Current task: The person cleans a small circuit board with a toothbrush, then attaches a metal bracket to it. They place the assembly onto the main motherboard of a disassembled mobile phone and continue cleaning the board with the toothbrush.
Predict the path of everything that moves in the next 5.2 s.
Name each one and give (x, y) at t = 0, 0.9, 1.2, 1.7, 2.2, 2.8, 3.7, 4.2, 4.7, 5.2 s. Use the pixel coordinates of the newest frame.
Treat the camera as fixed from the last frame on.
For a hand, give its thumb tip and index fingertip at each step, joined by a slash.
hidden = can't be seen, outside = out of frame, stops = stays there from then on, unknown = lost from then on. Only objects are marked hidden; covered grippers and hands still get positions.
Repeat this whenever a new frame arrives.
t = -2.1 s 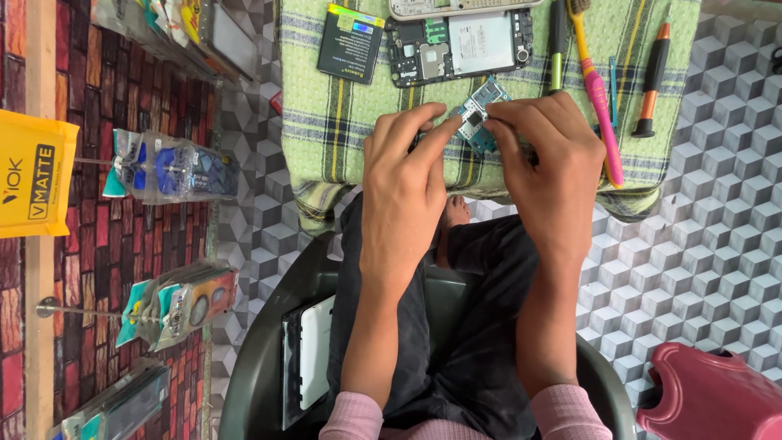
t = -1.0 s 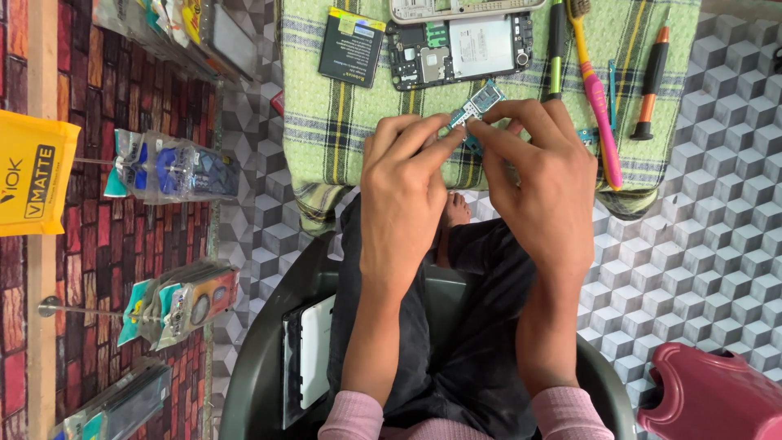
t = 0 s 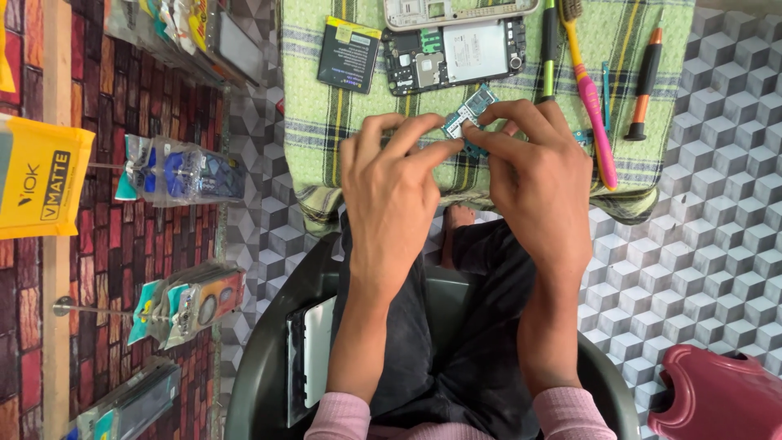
small blue circuit board: (470, 116) (476, 114) (492, 112) (482, 122) (485, 122) (491, 113) (490, 108) (472, 94) (469, 97) (477, 105)
small silver metal bracket: (462, 120) hidden hidden hidden hidden hidden (462, 159) (462, 159) (473, 155) (484, 124)
left hand: (425, 165)/(454, 140) (466, 139)/(453, 101) (458, 124)/(435, 80) (451, 125)/(447, 120) (466, 132)/(453, 117) (448, 119)/(453, 98) (466, 127)/(465, 91) (456, 118)/(453, 82) (448, 115)/(445, 95) (436, 112)/(457, 97)
right hand: (493, 146)/(465, 127) (489, 131)/(484, 120) (494, 123)/(553, 73) (491, 128)/(494, 117) (497, 118)/(500, 100) (494, 117)/(554, 60) (504, 109)/(528, 80) (508, 112)/(538, 103) (480, 149)/(497, 136) (495, 125)/(502, 113)

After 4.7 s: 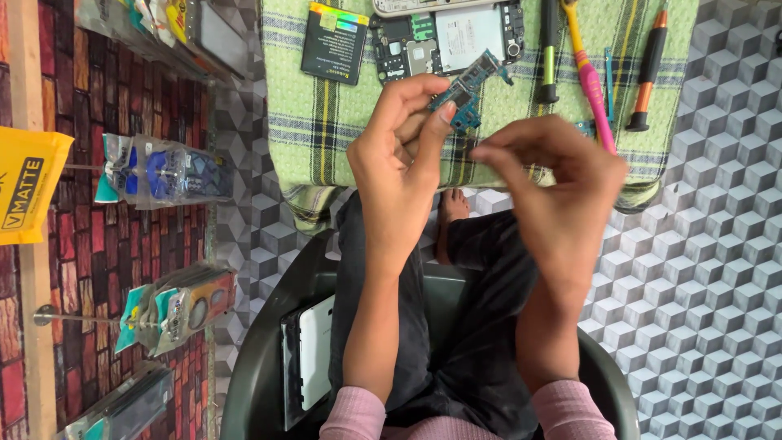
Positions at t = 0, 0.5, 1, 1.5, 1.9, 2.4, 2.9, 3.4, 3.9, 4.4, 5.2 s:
small blue circuit board: (469, 89) (478, 99) (480, 109) (476, 105) (477, 101) (473, 102) (465, 106) (461, 112) stops
small silver metal bracket: (474, 152) (485, 118) (474, 121) (473, 111) (473, 109) (464, 112) (453, 118) stops
left hand: (448, 108)/(445, 87) (436, 106)/(457, 90) (442, 111)/(469, 92) (462, 132)/(467, 93) (454, 132)/(465, 83) (446, 131)/(455, 87) (406, 142)/(432, 109) (409, 150)/(432, 111) (436, 141)/(437, 114) (419, 152)/(436, 128) (420, 138)/(436, 128)
right hand: (481, 145)/(499, 131) (497, 119)/(504, 107) (496, 116)/(499, 103) (491, 109)/(490, 103) (488, 107)/(487, 96) (474, 125)/(478, 94) (448, 136)/(462, 108) (448, 139)/(458, 120) (482, 152)/(456, 126) (493, 155)/(452, 127) (496, 165)/(458, 135)

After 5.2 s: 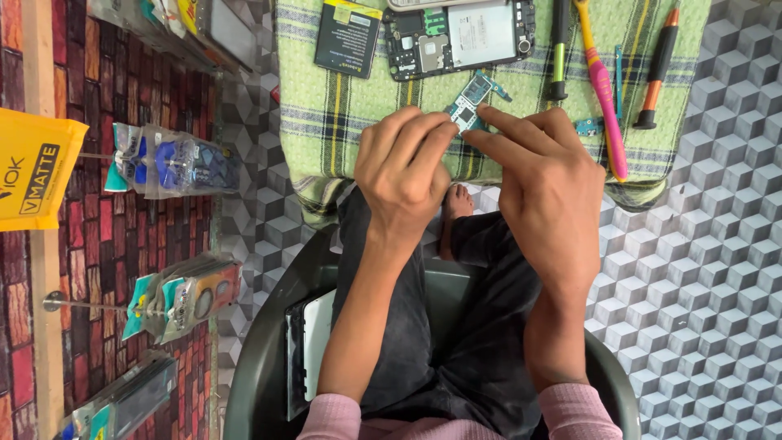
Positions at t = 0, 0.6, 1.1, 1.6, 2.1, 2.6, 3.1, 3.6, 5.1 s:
small blue circuit board: (472, 104) (472, 101) (473, 100) (472, 103) (475, 100) (479, 103) (485, 105) (495, 122) (510, 127)
left hand: (431, 133)/(448, 123) (435, 131)/(451, 115) (436, 138)/(452, 115) (447, 138)/(453, 130) (469, 138)/(454, 81) (467, 135)/(465, 83) (459, 117)/(455, 85) (464, 138)/(464, 92) (480, 151)/(482, 148)
right hand: (508, 161)/(472, 130) (500, 156)/(470, 131) (507, 154)/(468, 124) (499, 158)/(464, 134) (500, 141)/(483, 116) (494, 141)/(484, 116) (514, 111)/(512, 95) (514, 122)/(518, 104) (513, 126)/(517, 109)

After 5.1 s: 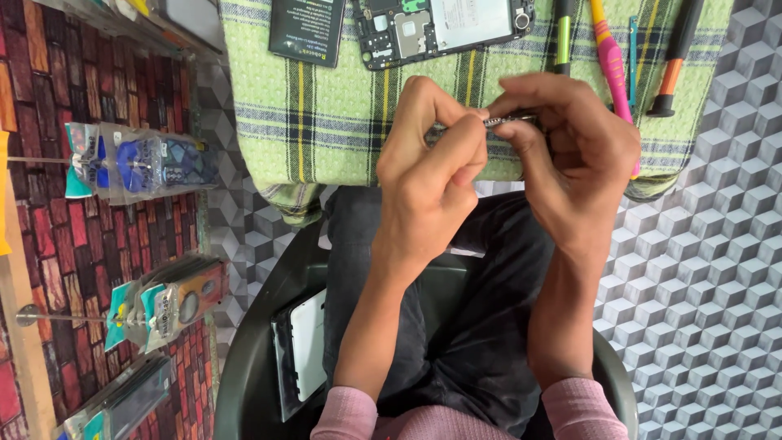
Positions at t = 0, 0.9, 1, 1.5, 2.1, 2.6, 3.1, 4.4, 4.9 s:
small blue circuit board: (505, 121) (500, 112) (498, 112) (500, 105) (475, 106) (472, 113) (477, 111) (487, 116) (482, 126)
left hand: (469, 150)/(471, 150) (455, 118)/(441, 157) (465, 124)/(449, 155) (458, 112)/(453, 111) (434, 144)/(455, 98) (436, 136)/(452, 112) (453, 104)/(460, 105) (441, 132)/(470, 85) (431, 129)/(470, 94)
right hand: (509, 118)/(512, 99) (502, 109)/(507, 99) (510, 110)/(515, 102) (507, 116)/(534, 76) (509, 129)/(485, 115) (505, 141)/(478, 121) (505, 153)/(483, 122) (613, 131)/(611, 105) (475, 173)/(516, 50)

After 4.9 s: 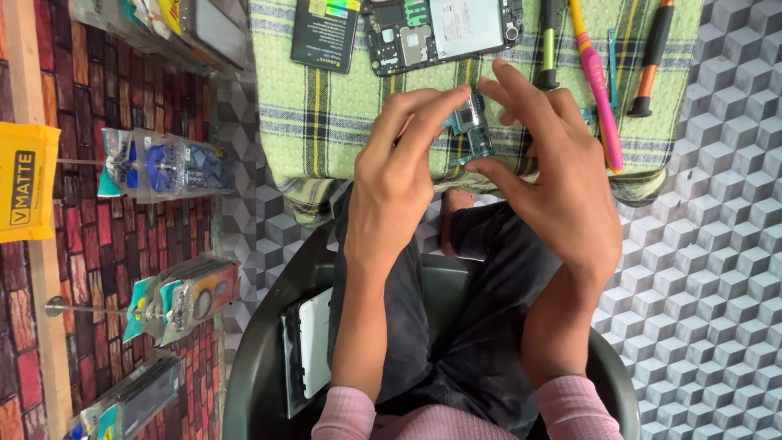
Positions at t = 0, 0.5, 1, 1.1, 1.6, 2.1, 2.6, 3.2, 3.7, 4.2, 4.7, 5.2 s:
small blue circuit board: (472, 126) (477, 129) (502, 126) (509, 121) (439, 90) (427, 93) (422, 90) (419, 90) (416, 89) (417, 93) (418, 93) (424, 105)
opened black phone chassis: (444, 28) (444, 28) (458, 53) (454, 63) (456, 94) (454, 96) (453, 94) (447, 93) (447, 92) (445, 95) (456, 96) (463, 98)
small silver metal bracket: (469, 115) (483, 121) (508, 117) (516, 113) (450, 81) (435, 81) (430, 80) (425, 79) (423, 78) (423, 81) (425, 82) (436, 98)
left hand: (428, 130)/(459, 97) (398, 101)/(393, 71) (426, 107)/(393, 50) (414, 114)/(391, 51) (385, 130)/(380, 60) (370, 121)/(380, 63) (365, 124)/(374, 60) (365, 129)/(374, 60) (366, 115)/(376, 62) (372, 117)/(380, 66) (438, 133)/(395, 60) (429, 146)/(396, 77)
right hand: (468, 170)/(499, 61) (468, 177)/(517, 60) (489, 173)/(558, 68) (494, 165)/(568, 62) (442, 145)/(456, 62) (419, 143)/(439, 49) (417, 146)/(436, 60) (420, 145)/(440, 49) (415, 145)/(442, 35) (419, 146)/(451, 27) (574, 133)/(674, 69) (441, 110)/(452, 64)

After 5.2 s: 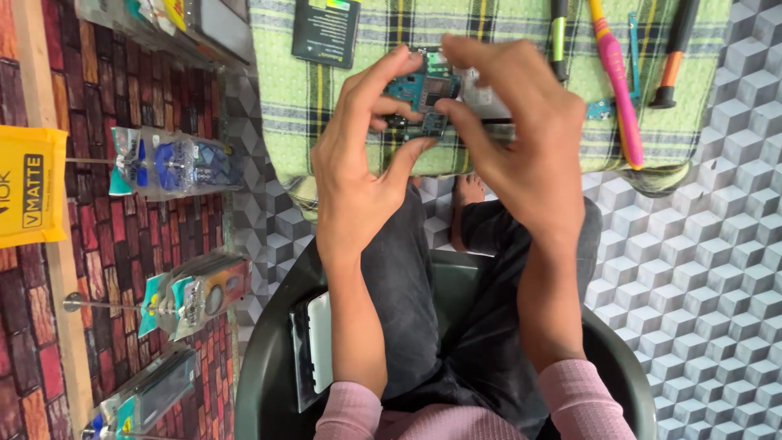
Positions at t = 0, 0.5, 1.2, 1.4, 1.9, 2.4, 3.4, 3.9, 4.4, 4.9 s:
small blue circuit board: (428, 95) (440, 84) (422, 85) (425, 87) (422, 89) (420, 97) (424, 88) stops
pink and yellow toothbrush: (611, 54) (611, 54) (611, 54) (611, 54) (611, 54) (611, 54) (611, 54) (611, 54) (599, 55) (615, 34)
left hand: (433, 138)/(398, 66) (432, 135)/(370, 53) (416, 126)/(382, 62) (416, 126)/(382, 61) (417, 125)/(384, 61) (413, 133)/(399, 60) (379, 126)/(422, 97) (439, 120)/(413, 53) (443, 121)/(408, 58) (373, 61)/(314, 20)
right hand: (445, 100)/(457, 51) (470, 93)/(478, 87) (439, 124)/(432, 107) (443, 124)/(443, 114) (437, 131)/(431, 114) (433, 143)/(440, 83) (532, 99)/(507, 82) (685, 100)/(670, 77) (600, 102)/(613, 77) (644, 74)/(644, 68)

